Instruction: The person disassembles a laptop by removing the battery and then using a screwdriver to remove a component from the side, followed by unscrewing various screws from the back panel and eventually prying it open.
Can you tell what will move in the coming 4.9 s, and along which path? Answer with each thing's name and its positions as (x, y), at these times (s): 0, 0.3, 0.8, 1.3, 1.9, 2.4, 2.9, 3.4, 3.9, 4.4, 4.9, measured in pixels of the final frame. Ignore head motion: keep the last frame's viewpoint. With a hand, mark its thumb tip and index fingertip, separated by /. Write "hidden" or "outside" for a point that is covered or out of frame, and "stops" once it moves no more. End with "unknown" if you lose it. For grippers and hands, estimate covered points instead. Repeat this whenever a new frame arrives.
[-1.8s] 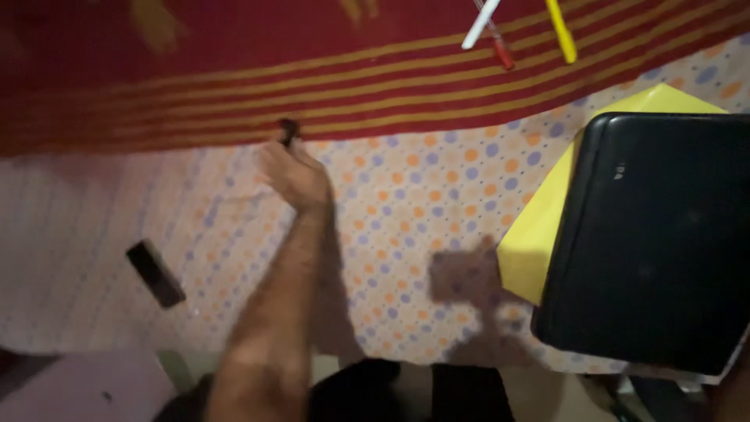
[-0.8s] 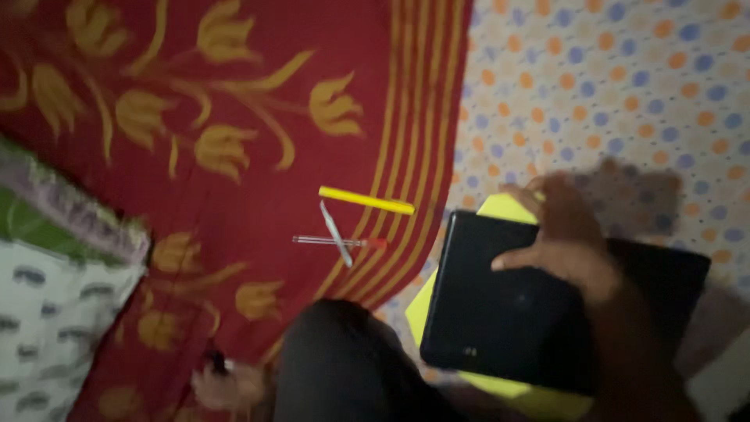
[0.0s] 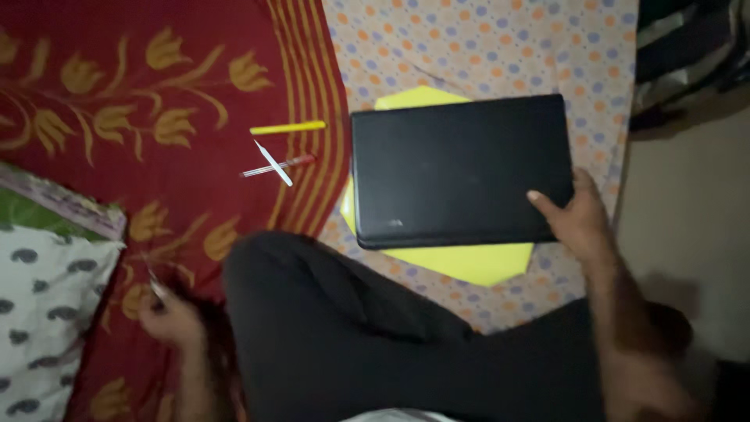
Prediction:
black laptop: (462, 172) (448, 181) (442, 185) (442, 189) (440, 181) (439, 192) (439, 187) (440, 190) (442, 188) (434, 167) (445, 196)
black-handled screwdriver: (156, 293) (244, 128) (341, 82) (339, 87) (343, 80) (336, 86) (337, 94) (337, 103) stops
left hand: (160, 284)/(157, 297) (253, 123)/(246, 127) (334, 103)/(307, 71) (344, 100)/(330, 104) (348, 100)/(338, 103) (344, 102)/(337, 101) (334, 103)/(333, 101) (185, 179)/(170, 172) outside (115, 407)/(93, 420) (66, 414)/outside
right hand: (527, 195)/(567, 168) (500, 235)/(554, 182) (494, 235)/(539, 175) (496, 241)/(547, 188) (491, 240)/(548, 192) (473, 288)/(526, 198) (466, 288)/(503, 201) (467, 285)/(499, 198) (469, 283)/(506, 197) (484, 267)/(513, 207) (517, 273)/(551, 228)

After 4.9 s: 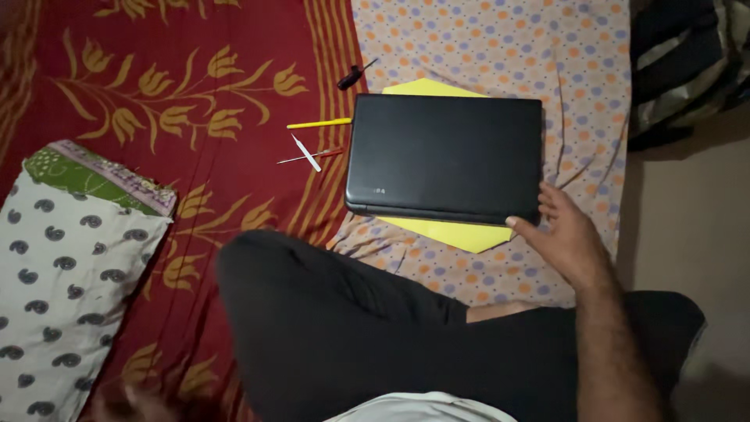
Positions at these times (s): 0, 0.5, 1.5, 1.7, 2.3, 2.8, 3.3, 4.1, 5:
black laptop: (445, 158) (448, 163) (453, 157) (450, 157) (444, 158) (439, 135) (418, 186) (439, 183) (451, 180)
left hand: (128, 331)/(113, 338) (345, 132)/(331, 126) (367, 163)/(354, 158) (367, 161)/(353, 156) (361, 151)/(355, 152) (338, 121)/(338, 110) (283, 121)/(331, 111) (357, 148)/(337, 125) (350, 175)/(355, 153)
right hand: (510, 225)/(547, 187) (525, 206)/(547, 183) (536, 189)/(546, 178) (532, 186)/(542, 177) (541, 189)/(553, 176) (533, 189)/(549, 166) (542, 190)/(547, 169) (540, 168)/(538, 155) (557, 174)/(556, 160)

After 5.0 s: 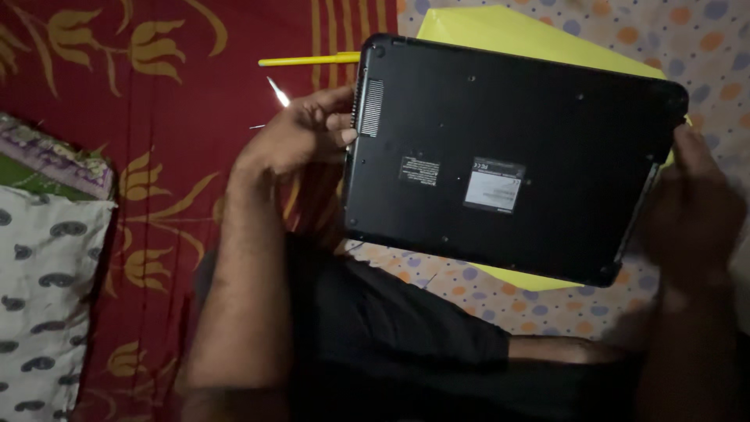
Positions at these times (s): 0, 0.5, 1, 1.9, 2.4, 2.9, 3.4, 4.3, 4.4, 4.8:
black laptop: (506, 158) (502, 166) (498, 167) (502, 169) (501, 168) (502, 155) (492, 145) (463, 129) (460, 130) (457, 132)
left hand: (354, 137)/(361, 91) (355, 147)/(368, 110) (353, 150)/(367, 112) (355, 153)/(373, 114) (356, 152)/(372, 115) (356, 141)/(376, 109) (347, 127)/(371, 94) (332, 110)/(352, 82) (328, 106)/(349, 79) (326, 102)/(343, 80)
right hand: (671, 160)/(676, 132) (644, 168)/(676, 130) (651, 168)/(663, 131) (651, 175)/(673, 133) (638, 174)/(669, 133) (659, 167)/(689, 131) (656, 161)/(696, 119) (670, 149)/(701, 112) (669, 147)/(689, 116) (654, 149)/(651, 128)

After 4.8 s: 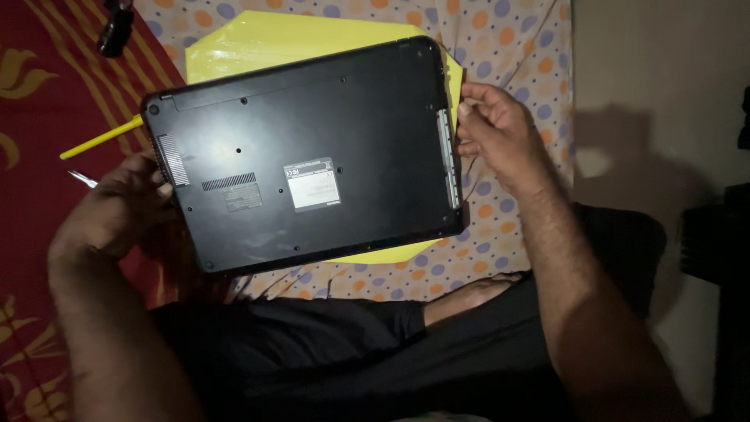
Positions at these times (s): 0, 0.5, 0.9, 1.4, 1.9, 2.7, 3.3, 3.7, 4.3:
black laptop: (312, 156) (317, 173) (313, 186) (314, 182) (309, 182) (331, 185) (346, 181) (350, 180) (335, 176)
left hand: (164, 184)/(176, 156) (185, 215)/(186, 168) (187, 225)/(188, 176) (187, 222)/(184, 175) (187, 217)/(184, 170) (197, 222)/(197, 171) (205, 219)/(201, 172) (208, 216)/(202, 172) (202, 212)/(193, 164)
right hand: (459, 108)/(456, 89) (450, 139)/(443, 100) (441, 155)/(436, 99) (439, 155)/(433, 104) (437, 154)/(430, 102) (447, 161)/(440, 101) (453, 156)/(445, 126) (453, 159)/(441, 114) (451, 159)/(436, 93)

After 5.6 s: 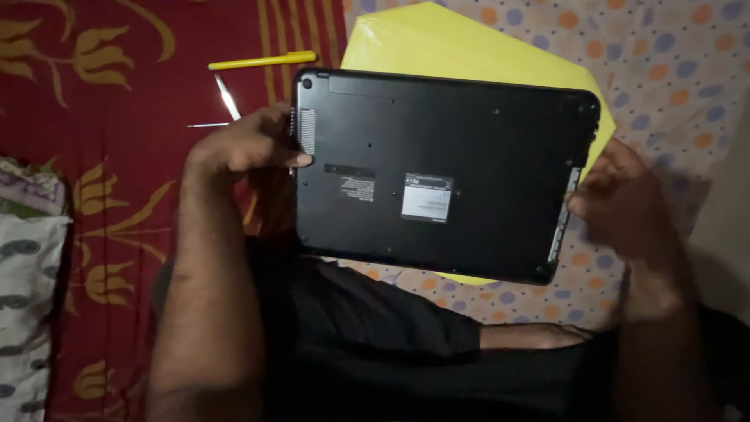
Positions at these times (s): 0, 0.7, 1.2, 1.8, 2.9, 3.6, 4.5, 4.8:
black laptop: (438, 173) (444, 175) (439, 160) (446, 131) (468, 147) stops
silver tweezers: (227, 100) (227, 100) (227, 100) hidden hidden hidden (606, 222) (653, 179)
thin red-handled screwdriver: (212, 124) (212, 124) hidden hidden (241, 11) (266, 38) (244, 62) (244, 62)
left hand: (309, 163)/(311, 114) (307, 149)/(303, 129) (257, 98)/(218, 104) (197, 11)/(181, 15) outside/(170, 5) outside (579, 207)/(566, 212) (458, 117)/(438, 107)
right hand: (569, 200)/(577, 144) (573, 193)/(597, 134) (577, 174)/(599, 116) (565, 168)/(601, 113) (475, 161)/(491, 114) (284, 84)/(287, 56) (597, 217)/(612, 204) (685, 194)/(684, 187)

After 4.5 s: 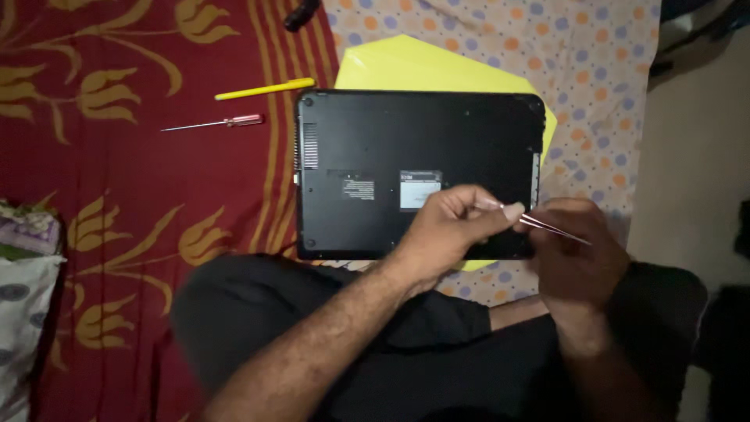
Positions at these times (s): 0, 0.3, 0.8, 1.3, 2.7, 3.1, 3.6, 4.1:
black laptop: (420, 173) (420, 173) (405, 186) (412, 188) (406, 177) (416, 181) (432, 151) (431, 148)
silver tweezers: (537, 223) (564, 187) (587, 196) (585, 198) (576, 197) (580, 190) (595, 155) (583, 157)
silver optical drive: (536, 178) (536, 178) (536, 178) (536, 178) (548, 195) (550, 199) (564, 178) (554, 181)
left hand: (509, 210)/(503, 217) (405, 152)/(388, 146) (287, 139)/(274, 150) (295, 145)/(290, 150) (310, 147)/(306, 147) (316, 145)/(305, 142) (324, 93)/(323, 103) (323, 98)/(326, 101)
right hand: (527, 218)/(534, 206) (588, 192)/(587, 187) (592, 187)/(596, 187) (579, 189)/(586, 187) (552, 191)/(552, 183) (555, 184)/(554, 185) (570, 154)/(571, 149) (562, 153)/(566, 150)

